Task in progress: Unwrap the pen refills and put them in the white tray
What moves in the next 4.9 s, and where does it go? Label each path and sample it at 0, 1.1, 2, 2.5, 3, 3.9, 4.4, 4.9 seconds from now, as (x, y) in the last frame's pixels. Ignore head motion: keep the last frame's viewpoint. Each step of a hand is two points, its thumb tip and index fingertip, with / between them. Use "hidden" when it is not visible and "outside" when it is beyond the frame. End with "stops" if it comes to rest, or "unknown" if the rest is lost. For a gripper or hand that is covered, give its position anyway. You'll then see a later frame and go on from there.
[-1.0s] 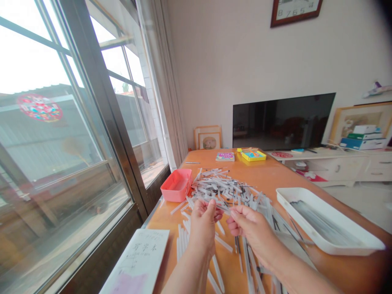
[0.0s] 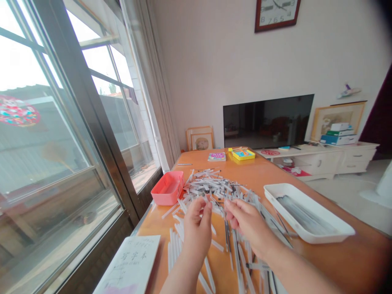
black pen refill in translucent sleeve: (220, 204) (224, 213) (263, 181) hidden hidden hidden hidden hidden
left hand: (212, 205)/(212, 200) (216, 215)/(223, 202) (206, 201)/(207, 203) (196, 199)/(196, 201) (188, 198)/(188, 200) (203, 202)/(204, 208) (200, 200)/(200, 211) (199, 201)/(201, 212)
right hand: (227, 201)/(226, 212) (229, 219)/(231, 224) (274, 195)/(269, 190) unknown

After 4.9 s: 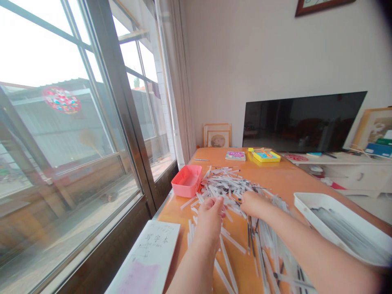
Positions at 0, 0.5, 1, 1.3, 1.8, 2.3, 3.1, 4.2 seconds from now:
black pen refill: hidden (245, 178) (255, 175) (252, 177) (248, 186) (248, 198) hidden hidden
translucent plastic sleeve: hidden (229, 199) (245, 203) (243, 203) (233, 197) (223, 196) hidden hidden
black pen refill in translucent sleeve: hidden hidden hidden hidden hidden hidden (232, 196) (248, 201)
left hand: (225, 197)/(225, 209) (239, 204)/(238, 213) (254, 215)/(252, 223) (252, 214)/(253, 222) (240, 206)/(240, 211) (225, 197)/(226, 198) (226, 198)/(227, 204) (247, 214)/(244, 224)
right hand: (244, 209)/(245, 208) (249, 187)/(247, 187) (255, 181)/(255, 179) (249, 185)/(251, 185) (254, 188)/(249, 187) (254, 201)/(251, 203) (239, 199)/(238, 201) (258, 191)/(254, 191)

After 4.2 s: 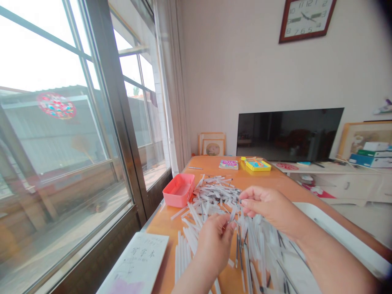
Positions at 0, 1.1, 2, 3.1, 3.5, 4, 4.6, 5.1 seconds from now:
left hand: (234, 225)/(231, 235) (234, 227)/(234, 236) (232, 228)/(233, 236) (234, 228)/(232, 238) (235, 228)/(232, 238) (236, 228)/(231, 239) (240, 228)/(236, 240) (243, 228)/(236, 238)
right hand: (243, 202)/(240, 201) (241, 209)/(239, 209) (242, 211)/(241, 213) (240, 206)/(247, 216) (241, 205)/(243, 214) stops

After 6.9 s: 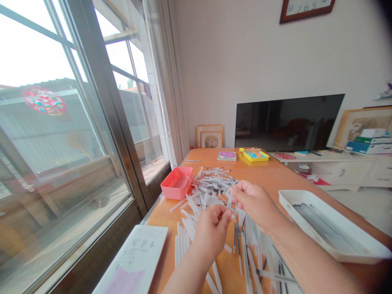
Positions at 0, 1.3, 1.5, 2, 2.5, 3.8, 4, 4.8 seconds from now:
black pen refill in translucent sleeve: hidden hidden (228, 208) (222, 209) (224, 209) (230, 208) (230, 208) (242, 211)
left hand: (232, 213)/(231, 223) (203, 195)/(203, 198) (204, 195)/(203, 198) (208, 196)/(207, 204) (213, 197)/(211, 206) (221, 201)/(220, 209) (220, 201)/(221, 208) (229, 210)/(231, 202)

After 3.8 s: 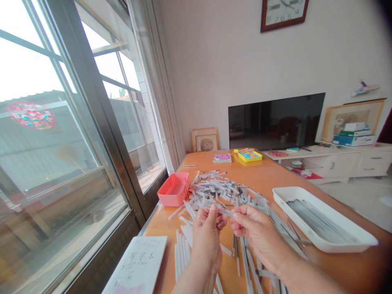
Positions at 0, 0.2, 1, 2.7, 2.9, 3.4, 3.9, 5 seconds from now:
black pen refill in translucent sleeve: (225, 212) (225, 211) (237, 213) (323, 203) (335, 191) (313, 198) hidden hidden
left hand: (216, 205)/(217, 213) (216, 206)/(218, 212) (225, 213)/(227, 205) (234, 221)/(236, 207) (233, 220)/(236, 208) (232, 220)/(234, 207) (234, 220)/(236, 212) (242, 226)/(249, 236)
right hand: (234, 214)/(233, 216) (234, 213)/(234, 217) (247, 202)/(249, 213) (335, 202)/(338, 201) (347, 189)/(349, 189) (303, 191)/(309, 196) (303, 184)/(308, 194) (250, 221)/(246, 210)

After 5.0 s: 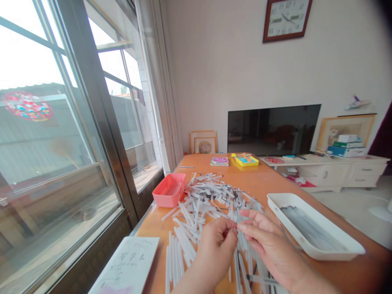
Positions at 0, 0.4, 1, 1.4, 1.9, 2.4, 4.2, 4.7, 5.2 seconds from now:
translucent plastic sleeve: (236, 222) (232, 219) (196, 208) (204, 221) (214, 222) (203, 217) (194, 212) (196, 217) (196, 212)
left hand: (235, 230)/(242, 240) (230, 239)/(232, 242) (203, 226)/(206, 228) (209, 250)/(218, 250) (215, 228)/(219, 226) (207, 211)/(206, 212) (198, 213)/(197, 209) stops
right hand: (243, 225)/(240, 214) (237, 230)/(232, 225) (245, 229)/(250, 240) (247, 233)/(246, 236) (249, 230)/(246, 233) (238, 250)/(237, 262) (210, 230)/(214, 225) (207, 228)/(210, 222) (221, 219)/(222, 220)

